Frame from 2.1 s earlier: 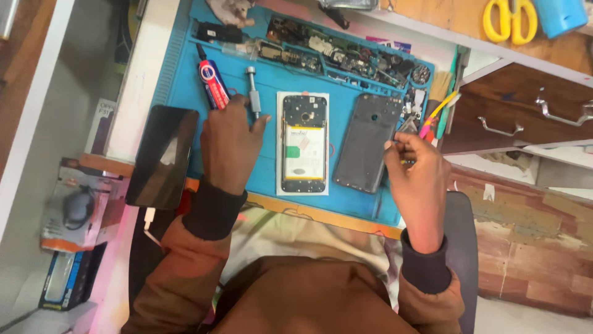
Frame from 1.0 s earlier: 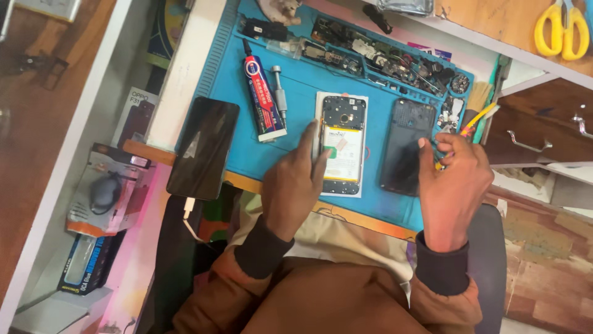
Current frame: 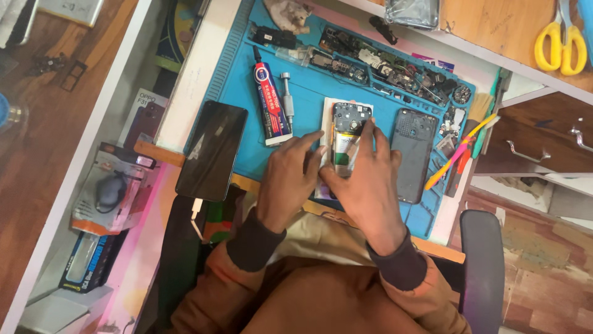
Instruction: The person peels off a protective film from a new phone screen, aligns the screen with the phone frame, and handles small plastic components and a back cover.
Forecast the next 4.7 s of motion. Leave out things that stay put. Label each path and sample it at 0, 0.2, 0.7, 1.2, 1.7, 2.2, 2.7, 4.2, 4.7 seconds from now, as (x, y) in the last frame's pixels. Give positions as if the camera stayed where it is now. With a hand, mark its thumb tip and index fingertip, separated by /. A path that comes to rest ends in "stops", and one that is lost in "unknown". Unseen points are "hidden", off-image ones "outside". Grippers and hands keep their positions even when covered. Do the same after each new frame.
opened phone with MOVIQ screen film: (347, 150) (356, 148) (405, 154) (364, 184) (365, 192) (365, 192) (362, 190) (346, 188) (345, 191)
left hand: (323, 147)/(321, 130) (335, 151)/(342, 135) (392, 173)/(402, 141) (373, 158)/(371, 147) (368, 165)/(373, 150) (374, 173)/(376, 150) (377, 179)/(372, 149) (355, 161)/(355, 151) (358, 173)/(358, 152)
right hand: (327, 170)/(372, 122) (342, 166)/(375, 119) (406, 161)/(397, 138) (385, 197)/(370, 176) (413, 184)/(401, 168) (401, 190)/(395, 174) (396, 191)/(396, 184) (372, 183)/(372, 169) (376, 183)/(375, 178)

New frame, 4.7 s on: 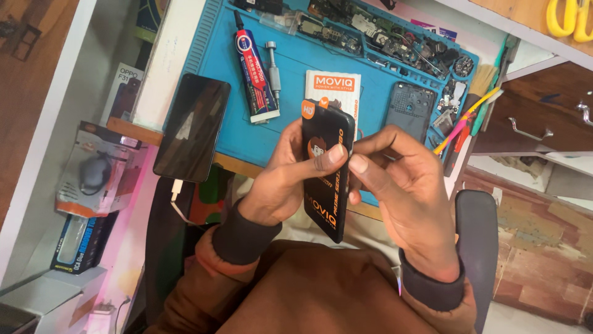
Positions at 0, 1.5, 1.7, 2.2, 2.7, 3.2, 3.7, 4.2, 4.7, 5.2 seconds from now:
left hand: (339, 150)/(342, 128) (339, 140)/(344, 121) (336, 140)/(339, 121) (338, 139)/(339, 126) (323, 116)/(325, 103) (346, 141)/(346, 135) (349, 147)/(348, 139) (351, 149)/(347, 141) (349, 146)/(348, 137) (351, 140)/(348, 135)
right hand: (358, 162)/(358, 156) (341, 175)/(341, 154) (339, 171)/(340, 152) (342, 169)/(342, 156) (347, 183)/(347, 149) (364, 175)/(357, 166) (362, 182)/(361, 173) (360, 184)/(362, 174) (364, 180)/(361, 174) (363, 175)/(358, 168)

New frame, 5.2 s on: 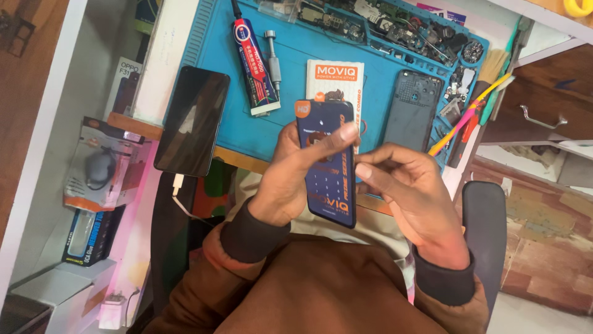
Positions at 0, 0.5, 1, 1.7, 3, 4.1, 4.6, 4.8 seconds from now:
opened phone with MOVIQ screen film: (328, 163) (322, 137) (333, 135) (339, 132) (330, 125) (330, 127) stops
left hand: (351, 132)/(349, 128) (316, 98)/(325, 92) (308, 93)/(339, 92) (318, 111)/(344, 96) (298, 115)/(310, 71) (312, 165)/(305, 74) (313, 144)/(304, 75) (314, 151)/(302, 76)
right hand: (364, 168)/(359, 162) (337, 196)/(349, 123) (346, 193)/(356, 122) (365, 175)/(366, 120) (328, 171)/(354, 106) (346, 147)/(358, 111) (348, 137)/(354, 108) (345, 139)/(352, 108)

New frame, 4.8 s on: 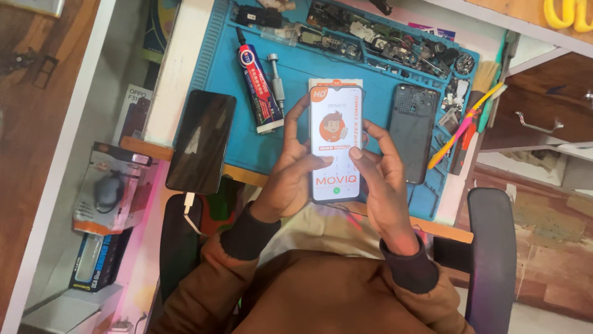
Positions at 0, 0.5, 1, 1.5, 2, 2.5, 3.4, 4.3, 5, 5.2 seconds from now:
opened phone with MOVIQ screen film: (335, 143) (338, 145) (334, 145) (334, 145) (331, 146) (331, 146) (336, 150) (332, 151) (328, 151) (325, 154)
left hand: (325, 164)/(309, 96) (320, 168)/(313, 96) (322, 169)/(308, 95) (318, 171)/(308, 92) (313, 167)/(307, 92) (312, 161)/(306, 93) (313, 157)/(310, 95) (301, 139)/(312, 97) (301, 141)/(308, 94) (329, 157)/(306, 90)
right hand: (353, 152)/(357, 123) (353, 157)/(359, 123) (347, 168)/(356, 123) (349, 177)/(357, 122) (344, 193)/(354, 122) (344, 193)/(355, 122) (350, 159)/(368, 128) (307, 156)/(323, 107) (376, 150)/(382, 115) (381, 164)/(353, 138)

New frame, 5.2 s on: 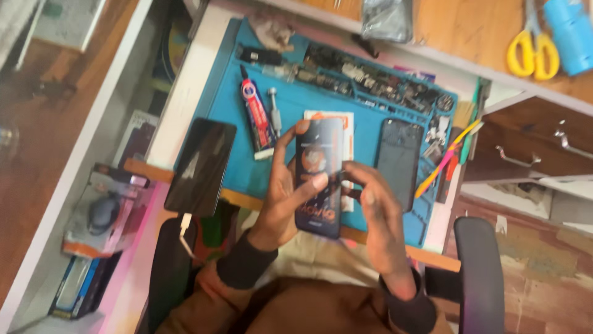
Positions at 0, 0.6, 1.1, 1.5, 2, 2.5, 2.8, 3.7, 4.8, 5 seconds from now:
opened phone with MOVIQ screen film: (319, 177) (322, 163) (331, 153) stops
new gray back cover: (387, 19) (387, 19) (387, 19) (387, 19) (325, 115) (348, 204) (352, 209) (338, 216) (410, 144) (406, 152)
clear plastic sleeve: (387, 20) (387, 20) (387, 20) (387, 20) (322, 112) (348, 204) (354, 208) (338, 216) (295, 239) (232, 181)
small clear bag of parts: hidden hidden hidden hidden hidden hidden hidden hidden (390, 163) (387, 175)
left hand: (323, 182)/(302, 123) (286, 139)/(330, 115) (318, 146)/(317, 115) (329, 162)/(325, 132) (306, 138)/(300, 106) (343, 194)/(342, 152) (337, 201)/(341, 167) (329, 206)/(335, 172) (277, 243)/(291, 190) (233, 209)/(237, 197)
right hand: (369, 187)/(344, 165) (359, 132)/(354, 124) (329, 168)/(332, 152) (383, 84)/(401, 61) (358, 174)/(343, 164) (374, 162)/(376, 150) (394, 139)/(397, 134) (379, 173)/(372, 160) (462, 106)/(445, 113) (454, 108)/(438, 112)

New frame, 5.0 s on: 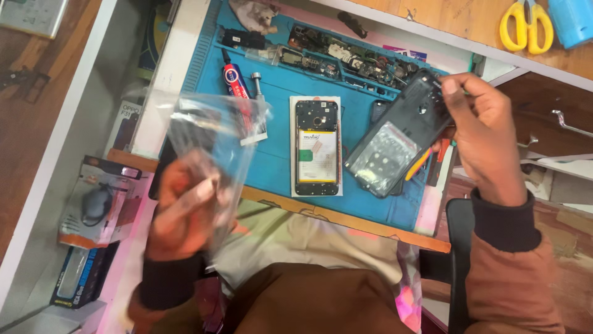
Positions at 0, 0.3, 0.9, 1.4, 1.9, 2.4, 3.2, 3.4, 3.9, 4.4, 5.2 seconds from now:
new gray back cover: (400, 133) (356, 163) (347, 176) (358, 160) (346, 152) (352, 158) (339, 150) (331, 151) (291, 136) (326, 143) (325, 145)
clear plastic sleeve: (211, 162) (378, 186) (373, 185) (375, 225) (487, 187) hidden hidden hidden hidden hidden hidden
small clear bag of parts: (382, 158) (369, 173) (337, 209) (344, 190) (336, 183) (343, 193) (341, 163) (340, 156) (416, 143) (398, 153) (380, 184)
left hand: (222, 194)/(226, 182) (354, 189)/(357, 187) (363, 190)/(354, 192) (368, 170)/(363, 168) (358, 160)/(362, 150) (348, 176)/(312, 98) (319, 137)/(322, 120) (297, 135)/(318, 116) (315, 144)/(280, 81) (350, 160)/(297, 106) (372, 181)/(379, 162)
right hand: (449, 86)/(433, 91) (385, 125)/(372, 124) (410, 148)/(395, 129) (395, 183)/(377, 156) (541, 169)/(532, 166) (469, 182)/(463, 179) (349, 157)/(353, 127) (355, 158)/(367, 139) (439, 137)/(436, 130) (417, 146)/(411, 140) (393, 178)/(394, 183)

